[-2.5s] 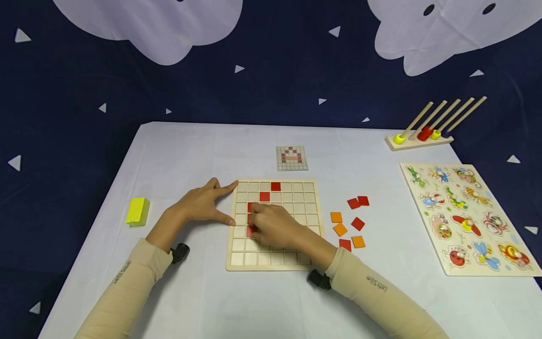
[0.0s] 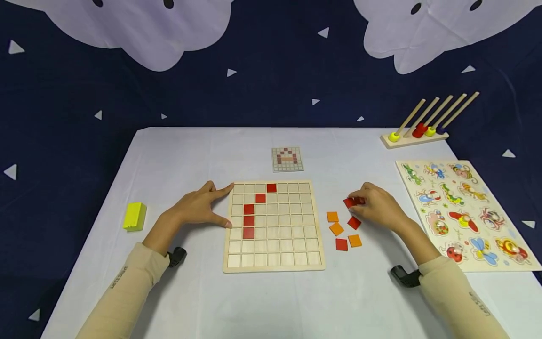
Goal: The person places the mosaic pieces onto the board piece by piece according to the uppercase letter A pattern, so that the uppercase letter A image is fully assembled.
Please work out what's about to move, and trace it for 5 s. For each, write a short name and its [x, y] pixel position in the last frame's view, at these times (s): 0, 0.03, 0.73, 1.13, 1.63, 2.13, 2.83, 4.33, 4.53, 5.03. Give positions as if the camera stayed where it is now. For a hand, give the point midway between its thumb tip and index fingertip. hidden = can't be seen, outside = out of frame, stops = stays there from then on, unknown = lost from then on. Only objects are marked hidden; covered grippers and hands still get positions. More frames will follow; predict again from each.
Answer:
red square mosaic tile: [349, 202] [349, 202] [351, 204] [351, 205] [337, 199] [317, 196] [293, 197] [282, 198] stops
right hand: [352, 204] [352, 204] [354, 207] [354, 208] [341, 203] [320, 199] [296, 199] [284, 200] [285, 200] [306, 195]

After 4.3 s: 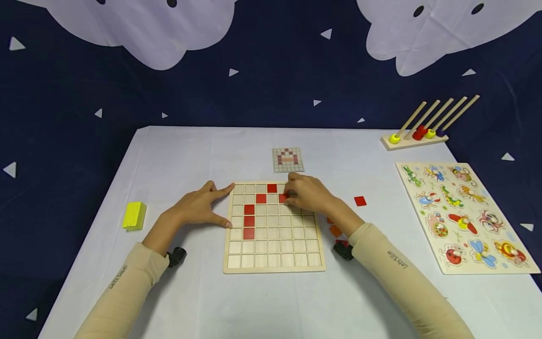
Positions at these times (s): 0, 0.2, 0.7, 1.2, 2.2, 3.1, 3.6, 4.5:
red square mosaic tile: [360, 201] [360, 201] hidden hidden [361, 202] [334, 202] [314, 203] [296, 209]
right hand: [285, 201] [285, 201] [307, 196] [340, 194] [364, 204] [338, 205] [317, 205] [299, 210]

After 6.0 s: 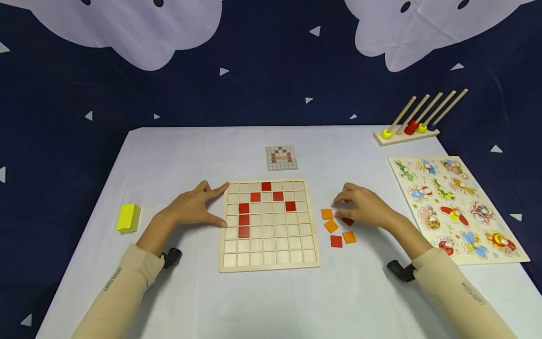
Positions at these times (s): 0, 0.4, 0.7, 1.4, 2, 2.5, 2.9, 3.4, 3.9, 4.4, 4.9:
red square mosaic tile: [347, 220] [349, 219] [355, 221] [356, 220] [331, 214] [308, 214] [294, 217] stops
right hand: [336, 210] [348, 221] [354, 224] [355, 224] [330, 218] [306, 217] [293, 221] [291, 219] [294, 219] [323, 231] [336, 243]

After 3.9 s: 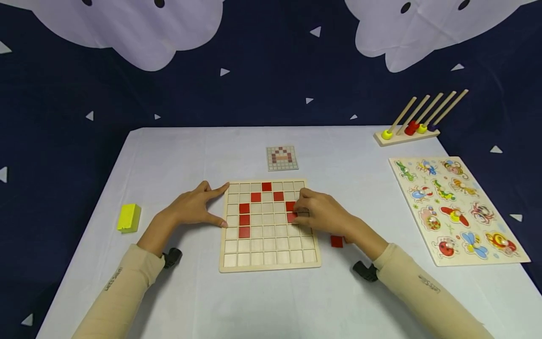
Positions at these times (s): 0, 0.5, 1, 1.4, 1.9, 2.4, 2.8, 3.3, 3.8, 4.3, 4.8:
red square mosaic tile: [336, 242] [336, 242] [336, 241] [336, 241] [327, 235] [302, 229] [294, 230] stops
right hand: [294, 219] [323, 231] [336, 244] [339, 245] [329, 239] [303, 233] [296, 232] [295, 231] [299, 229] [325, 216] [330, 216]

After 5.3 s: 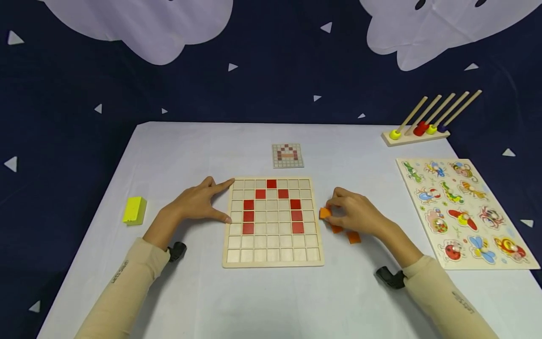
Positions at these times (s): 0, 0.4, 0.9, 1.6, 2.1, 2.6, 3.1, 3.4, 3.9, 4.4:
orange square mosaic tile: [324, 214] [310, 213] [287, 213] [264, 215] [260, 216] stops
orange square mosaic tile: [337, 229] [337, 229] [337, 229] [337, 229] [337, 229] [337, 229] [337, 229] [337, 229] [336, 227] [322, 221]
right hand: [327, 216] [312, 215] [290, 215] [267, 217] [264, 220] [265, 218] [310, 218] [330, 229] [338, 233] [323, 224]

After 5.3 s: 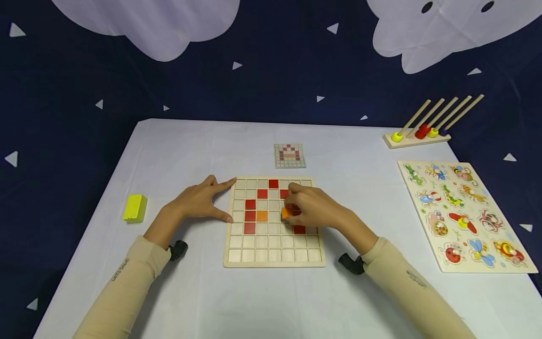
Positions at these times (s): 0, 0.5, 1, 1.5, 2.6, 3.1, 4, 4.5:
orange square mosaic tile: [287, 213] [275, 215] stops
orange square mosaic tile: [356, 240] [356, 240] [356, 240] [356, 240] [355, 238] [343, 233] [302, 220] [288, 216]
right hand: [289, 217] [277, 218] [275, 219] [304, 218] [356, 243] [344, 238] [305, 223] [292, 220]

